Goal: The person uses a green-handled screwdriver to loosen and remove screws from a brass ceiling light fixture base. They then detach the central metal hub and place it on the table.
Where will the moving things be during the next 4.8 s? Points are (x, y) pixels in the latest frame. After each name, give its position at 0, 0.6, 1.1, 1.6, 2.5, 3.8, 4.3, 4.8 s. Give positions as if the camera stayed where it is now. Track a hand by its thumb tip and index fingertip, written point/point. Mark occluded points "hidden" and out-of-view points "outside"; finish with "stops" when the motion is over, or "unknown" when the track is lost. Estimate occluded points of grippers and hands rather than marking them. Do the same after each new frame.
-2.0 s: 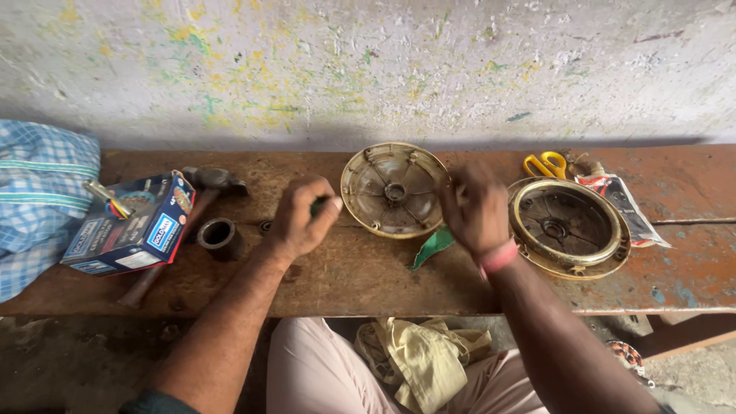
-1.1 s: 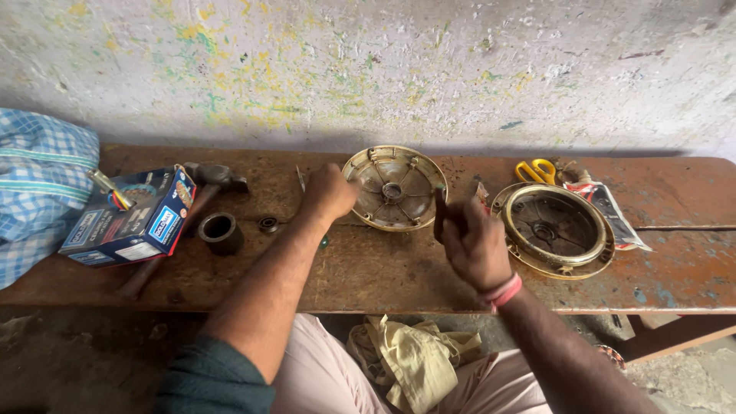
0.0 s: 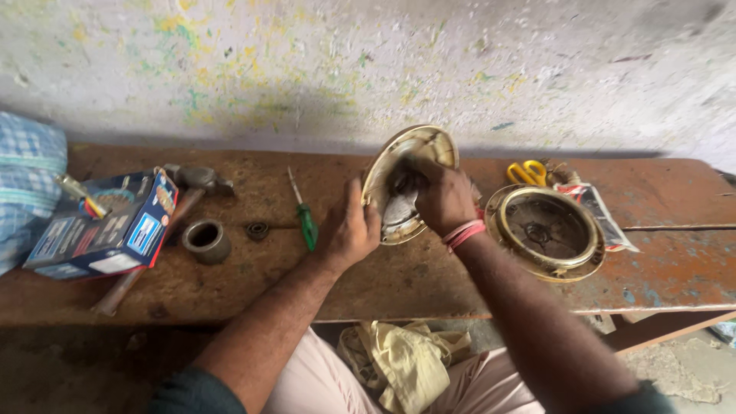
round brass fan cover with shiny interior: (409, 184) (410, 184) (413, 184) (411, 188) (413, 186) (399, 180) stops
green scouring pad: (408, 168) (403, 162) (397, 164) (398, 167) (409, 166) (425, 176) (414, 173) (405, 170)
left hand: (373, 207)/(359, 174) (373, 207)/(360, 175) (377, 211)/(362, 175) (376, 209)/(367, 178) (376, 207)/(370, 175) (368, 202)/(351, 176) (362, 199)/(341, 170) (364, 199)/(347, 176)
right hand: (425, 178)/(408, 162) (415, 177)/(398, 165) (411, 178)/(394, 175) (418, 181)/(401, 174) (421, 172)/(412, 166) (425, 175)/(420, 163) (414, 185)/(406, 179) (408, 185)/(401, 170)

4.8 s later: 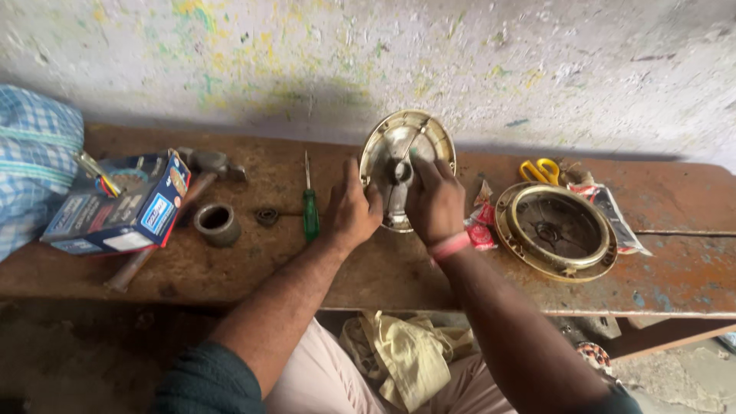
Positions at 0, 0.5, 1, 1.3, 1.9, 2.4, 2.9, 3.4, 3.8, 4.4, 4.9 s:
round brass fan cover with shiny interior: (406, 171) (407, 173) (403, 176) (410, 174) (422, 162) (406, 170) (347, 149) (330, 147) (323, 148) stops
green scouring pad: (416, 164) (403, 171) (387, 213) (417, 204) (456, 220) (465, 221) (454, 238) (458, 239) (440, 228) (440, 224) (448, 225)
brass ring: (559, 224) (559, 224) (559, 224) (559, 224) (559, 224) (559, 224) (559, 224) (559, 224) (560, 227) (565, 223) (490, 157)
left hand: (374, 191)/(358, 168) (372, 190)/(355, 164) (372, 191)/(351, 162) (377, 192)/(355, 161) (389, 175)/(396, 161) (393, 168)/(406, 157) (324, 154)/(312, 142) (331, 148)/(299, 110) (554, 267)/(543, 272) (594, 277)/(564, 255) (548, 110)/(518, 129)
right hand: (419, 179)/(413, 164) (412, 187)/(400, 175) (408, 227)/(383, 200) (440, 209)/(416, 198) (464, 234)/(458, 225) (470, 236)/(466, 223) (453, 245)/(458, 232) (448, 249)/(457, 239) (433, 252)/(443, 241) (432, 269)/(436, 239) (449, 247)/(449, 235)

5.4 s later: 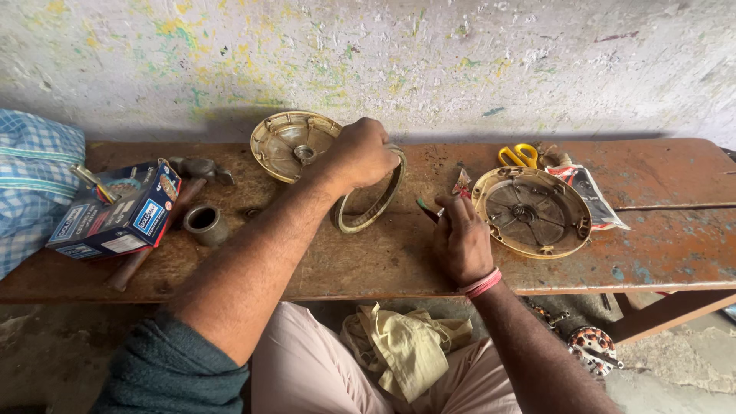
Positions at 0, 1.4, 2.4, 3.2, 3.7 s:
green scouring pad: (428, 210) (400, 177) hidden (400, 181) hidden
left hand: (392, 157)/(384, 152) (414, 146)/(392, 143) (404, 149)/(388, 151) stops
right hand: (446, 215)/(440, 202) (390, 217)/(380, 200) (360, 210)/(356, 204) (384, 215)/(380, 204) (392, 212)/(385, 201)

